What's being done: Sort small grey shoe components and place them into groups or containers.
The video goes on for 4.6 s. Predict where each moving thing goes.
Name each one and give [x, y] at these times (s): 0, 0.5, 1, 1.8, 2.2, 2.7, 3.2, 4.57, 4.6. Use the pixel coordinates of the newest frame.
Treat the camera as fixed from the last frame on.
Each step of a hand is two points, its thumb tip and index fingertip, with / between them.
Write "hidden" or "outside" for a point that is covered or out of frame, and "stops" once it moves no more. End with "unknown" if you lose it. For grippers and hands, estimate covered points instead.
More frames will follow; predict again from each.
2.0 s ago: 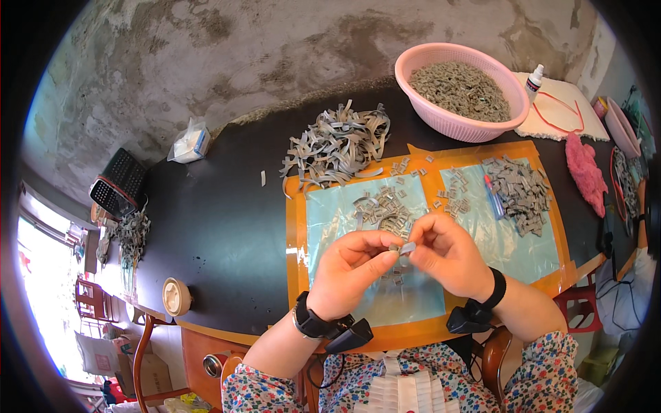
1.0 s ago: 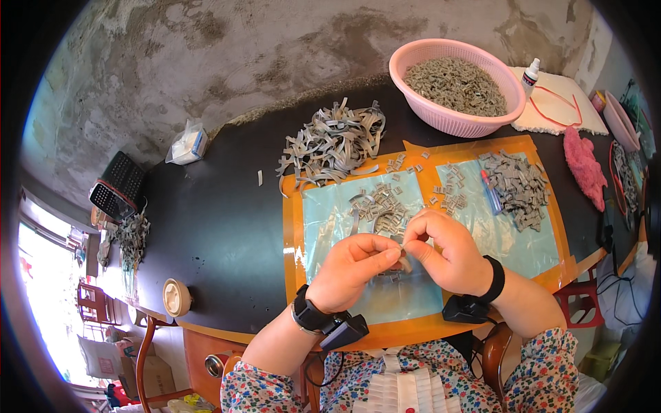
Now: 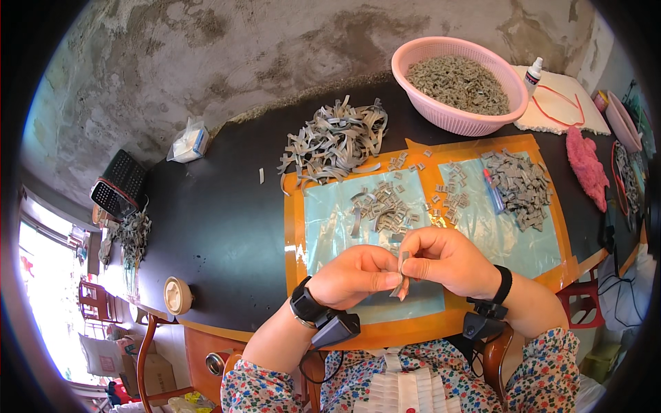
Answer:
grey fabric strap: [402, 281] [409, 242] [411, 264] [405, 256] [406, 255] [406, 257] [406, 259] [402, 248] [403, 248]
small metal buckle: hidden [403, 251] [407, 266] [405, 259] [403, 255] [405, 257] [406, 259] [401, 248] [402, 248]
left hand: [393, 277]/[406, 278] [394, 257]/[408, 250] [400, 275]/[405, 262] [396, 261]/[398, 258] [394, 258]/[400, 255] [394, 258]/[401, 258] [394, 259]/[402, 261] [390, 253]/[390, 248] [390, 253]/[389, 248]
right hand: [406, 264]/[407, 267] [414, 245]/[412, 244] [418, 254]/[415, 255] [414, 259]/[415, 256] [415, 259]/[418, 255] [416, 259]/[418, 255] [416, 263]/[416, 258] [411, 252]/[410, 244] [411, 252]/[410, 244]

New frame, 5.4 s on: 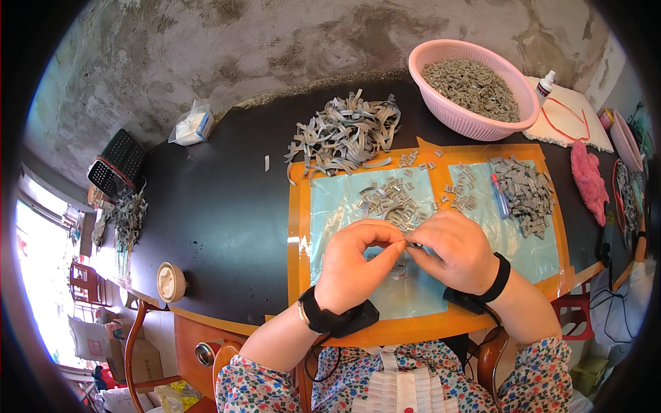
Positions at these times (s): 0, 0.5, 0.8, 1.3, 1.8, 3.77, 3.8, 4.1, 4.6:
left hand: [396, 248]/[399, 244] [400, 248]/[407, 245] [399, 246]/[407, 241] [401, 246]/[405, 239] [398, 244]/[402, 244] [408, 259]/[409, 247] [408, 258]/[409, 247] [406, 252]/[408, 244] [408, 253]/[413, 243]
right hand: [415, 250]/[417, 237] [418, 248]/[421, 237] [419, 247]/[423, 234] [417, 252]/[420, 237] [414, 256]/[418, 241] [436, 250]/[432, 247] [435, 250]/[431, 247] [426, 251]/[421, 243] [427, 247]/[422, 241]

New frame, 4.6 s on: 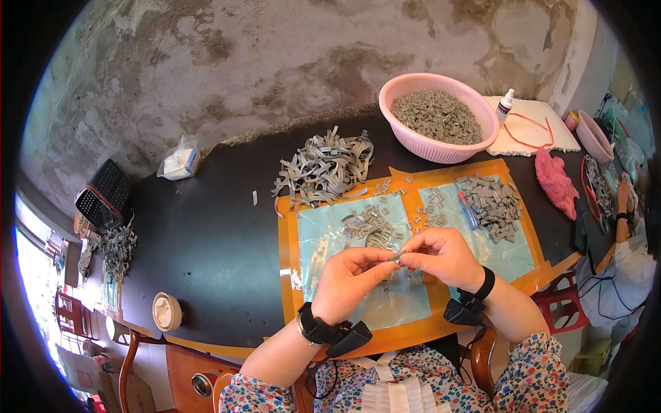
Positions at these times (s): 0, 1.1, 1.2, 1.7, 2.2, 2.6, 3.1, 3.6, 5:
grey fabric strap: [400, 257] [422, 248] [438, 237] hidden hidden hidden hidden hidden hidden
small metal buckle: [398, 258] [417, 248] [432, 238] hidden hidden hidden hidden hidden hidden
grey fabric strap: hidden hidden hidden hidden hidden [351, 219] [383, 224] [381, 232] [386, 237]
left hand: [390, 267]/[393, 258] [372, 247]/[383, 241] [366, 246]/[377, 240] [336, 227]/[341, 219] [330, 225]/[330, 217] [341, 237]/[339, 228] [353, 239]/[348, 233] [355, 243]/[350, 236] [361, 241]/[360, 228]
right hand: [406, 260]/[401, 255] [427, 256]/[428, 243] [444, 245]/[445, 233] [485, 203]/[484, 191] [354, 239]/[354, 236] [361, 226]/[364, 222] [388, 235]/[389, 233] [391, 241]/[383, 233] [395, 243]/[390, 241]

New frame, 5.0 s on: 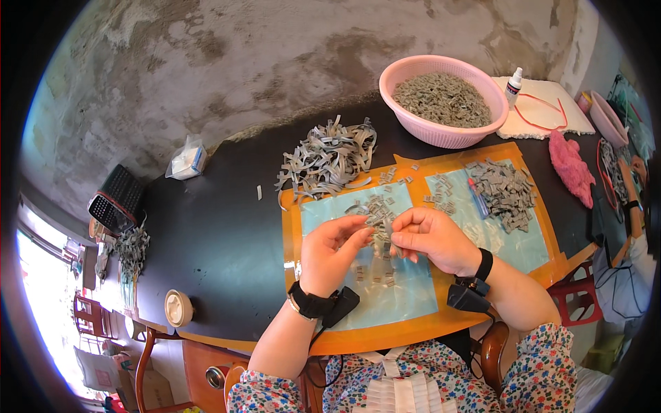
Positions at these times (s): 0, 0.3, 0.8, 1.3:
grey fabric strap: [389, 229] [392, 247] [394, 265] [392, 259]
left hand: [364, 233]/[363, 219] [370, 254]/[367, 229] [383, 270]/[383, 253] [383, 266]/[382, 252]
right hand: [398, 236]/[393, 234] [403, 251]/[395, 249] [407, 268]/[397, 268] [404, 260]/[398, 264]

